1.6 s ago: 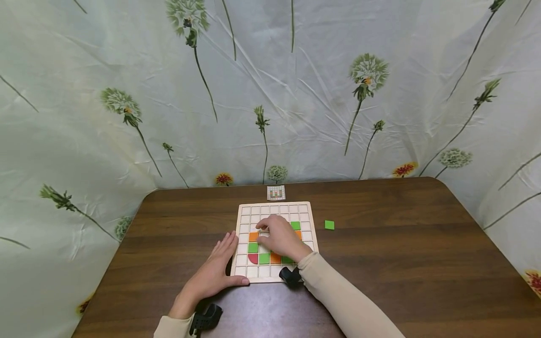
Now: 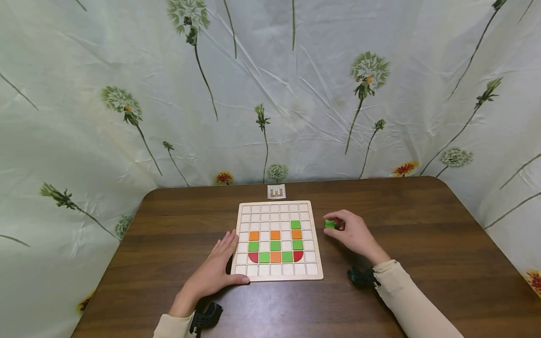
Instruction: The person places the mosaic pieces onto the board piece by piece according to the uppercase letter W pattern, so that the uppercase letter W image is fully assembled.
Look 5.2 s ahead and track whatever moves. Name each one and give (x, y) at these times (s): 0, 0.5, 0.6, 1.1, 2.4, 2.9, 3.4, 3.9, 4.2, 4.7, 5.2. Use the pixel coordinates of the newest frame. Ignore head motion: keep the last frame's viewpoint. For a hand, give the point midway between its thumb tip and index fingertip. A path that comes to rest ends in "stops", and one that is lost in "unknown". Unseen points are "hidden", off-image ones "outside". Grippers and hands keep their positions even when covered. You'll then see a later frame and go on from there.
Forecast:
green square mosaic tile: (330, 224) (330, 223) (330, 224) (329, 224) (329, 224) (328, 221) (320, 220) (304, 221) (294, 221) (281, 224) (270, 226)
right hand: (323, 226) (328, 223) (328, 223) (328, 224) (328, 226) (327, 223) (319, 221) (301, 223) (291, 224) (277, 226) (265, 228)

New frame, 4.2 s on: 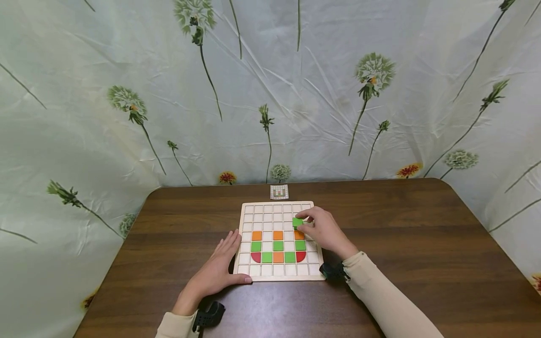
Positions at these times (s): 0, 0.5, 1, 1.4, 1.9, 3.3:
green square mosaic tile: (298, 222) (284, 225) (273, 226) (263, 225) (260, 225) hidden
right hand: (294, 224) (280, 227) (268, 228) (259, 226) (256, 226) unknown

